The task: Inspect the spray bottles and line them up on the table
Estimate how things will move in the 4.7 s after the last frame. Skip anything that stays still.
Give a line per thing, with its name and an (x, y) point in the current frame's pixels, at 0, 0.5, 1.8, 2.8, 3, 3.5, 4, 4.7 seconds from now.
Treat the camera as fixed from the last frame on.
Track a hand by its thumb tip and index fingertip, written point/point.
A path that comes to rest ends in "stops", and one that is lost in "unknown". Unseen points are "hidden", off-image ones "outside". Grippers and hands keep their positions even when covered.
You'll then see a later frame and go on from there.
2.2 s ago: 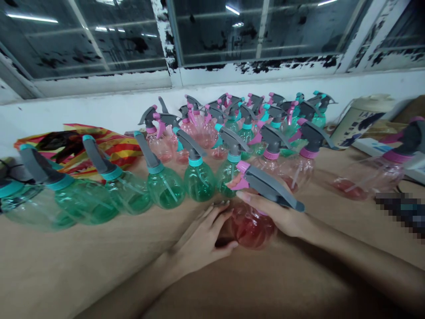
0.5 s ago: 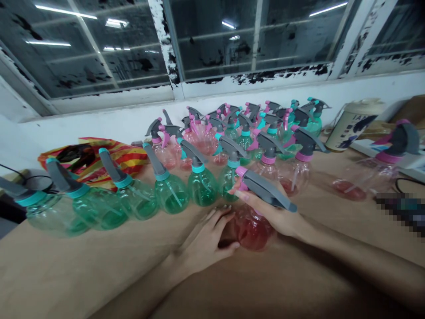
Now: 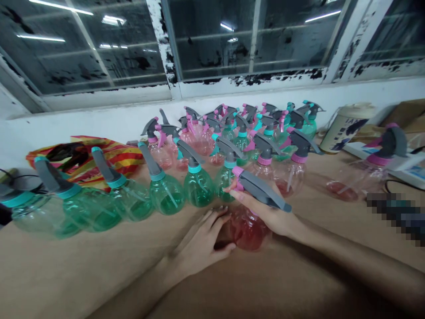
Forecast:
left hand: (232, 247)/(233, 218) (232, 247)/(233, 219) (232, 246)/(234, 219) (233, 248)/(234, 219) (233, 248)/(235, 219) (233, 248)/(234, 218) (233, 256)/(234, 218) (234, 254)/(235, 219)

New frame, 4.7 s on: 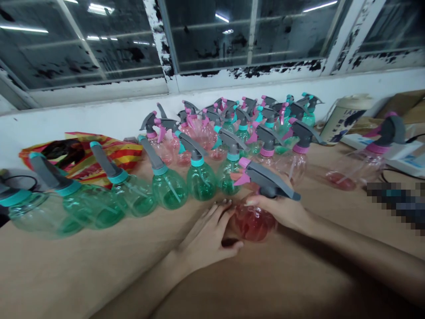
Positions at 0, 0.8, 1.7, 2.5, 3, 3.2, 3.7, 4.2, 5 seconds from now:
pink spray bottle with grey trigger head: (262, 209) (268, 212) (327, 163) (324, 156) stops
pink spray bottle with grey trigger head: (361, 161) (361, 161) (361, 161) (361, 161) (359, 155) (363, 154) (315, 210) (247, 211) (244, 207)
left hand: (239, 244)/(238, 211) (245, 243)/(240, 213) (225, 217)/(234, 202) (224, 217)/(233, 201) (223, 216)/(234, 200) (225, 217)/(234, 200) (236, 227)/(237, 204) (252, 249)/(236, 202) (242, 254)/(235, 196)

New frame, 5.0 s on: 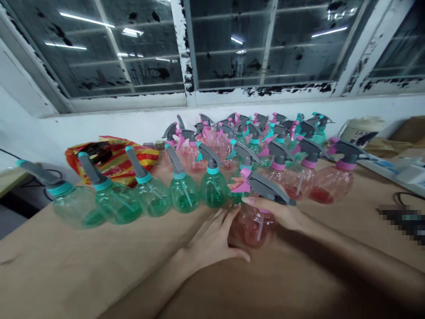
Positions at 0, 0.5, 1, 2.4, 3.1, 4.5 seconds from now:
pink spray bottle with grey trigger head: (255, 215) (261, 204) (265, 201) (266, 201) stops
left hand: (252, 262)/(246, 204) (250, 254)/(240, 210) (252, 251)/(240, 213) stops
right hand: (244, 200)/(235, 184) (247, 194)/(242, 189) (249, 191)/(245, 187) (249, 194)/(243, 186) (250, 194)/(243, 184) (250, 196)/(240, 181)

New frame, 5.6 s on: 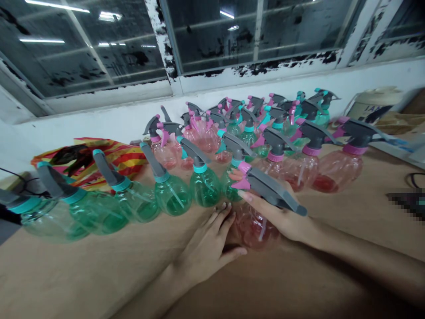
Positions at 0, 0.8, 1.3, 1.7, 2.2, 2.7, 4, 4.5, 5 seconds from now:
pink spray bottle with grey trigger head: (259, 216) (260, 216) (261, 216) (262, 219) (285, 234) outside hidden hidden hidden
green spray bottle with grey trigger head: (44, 214) (44, 214) (44, 214) (44, 214) (44, 214) (44, 214) (44, 214) (33, 237) outside
left hand: (248, 253)/(237, 214) (247, 253)/(236, 215) (248, 253)/(239, 216) (246, 252)/(238, 217) (247, 247)/(237, 215) (242, 241)/(235, 211) (22, 259)/(5, 254) (52, 225)/(48, 216) (71, 312)/(52, 281)
right hand: (241, 195)/(238, 192) (239, 194)/(243, 194) (236, 206)/(231, 185) (240, 215)/(237, 181) (277, 234)/(271, 199) outside/(412, 193) unknown

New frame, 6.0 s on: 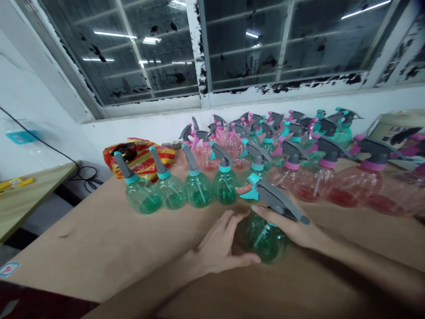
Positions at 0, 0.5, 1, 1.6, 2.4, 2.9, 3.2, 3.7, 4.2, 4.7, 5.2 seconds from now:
left hand: (264, 266)/(252, 215) (252, 263)/(245, 217) (254, 266)/(245, 218) (253, 262)/(244, 218) (253, 262)/(246, 219) (253, 261)/(245, 218) (253, 260)/(245, 218) (253, 258)/(245, 219) stops

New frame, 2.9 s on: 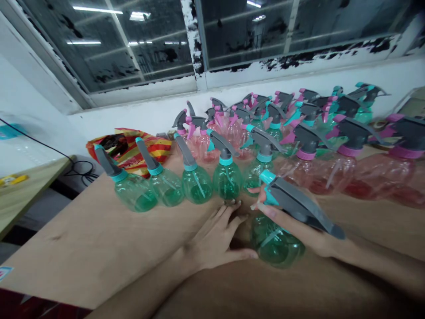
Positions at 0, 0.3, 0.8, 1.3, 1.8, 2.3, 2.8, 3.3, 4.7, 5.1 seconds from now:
right hand: (261, 206)/(259, 211) (260, 210)/(248, 197) (264, 212)/(250, 190) (263, 212)/(249, 192) (261, 204)/(261, 211) (265, 210)/(267, 214) (265, 211)/(250, 196) (262, 209)/(259, 208) (263, 212)/(248, 198) (262, 210)/(258, 210)

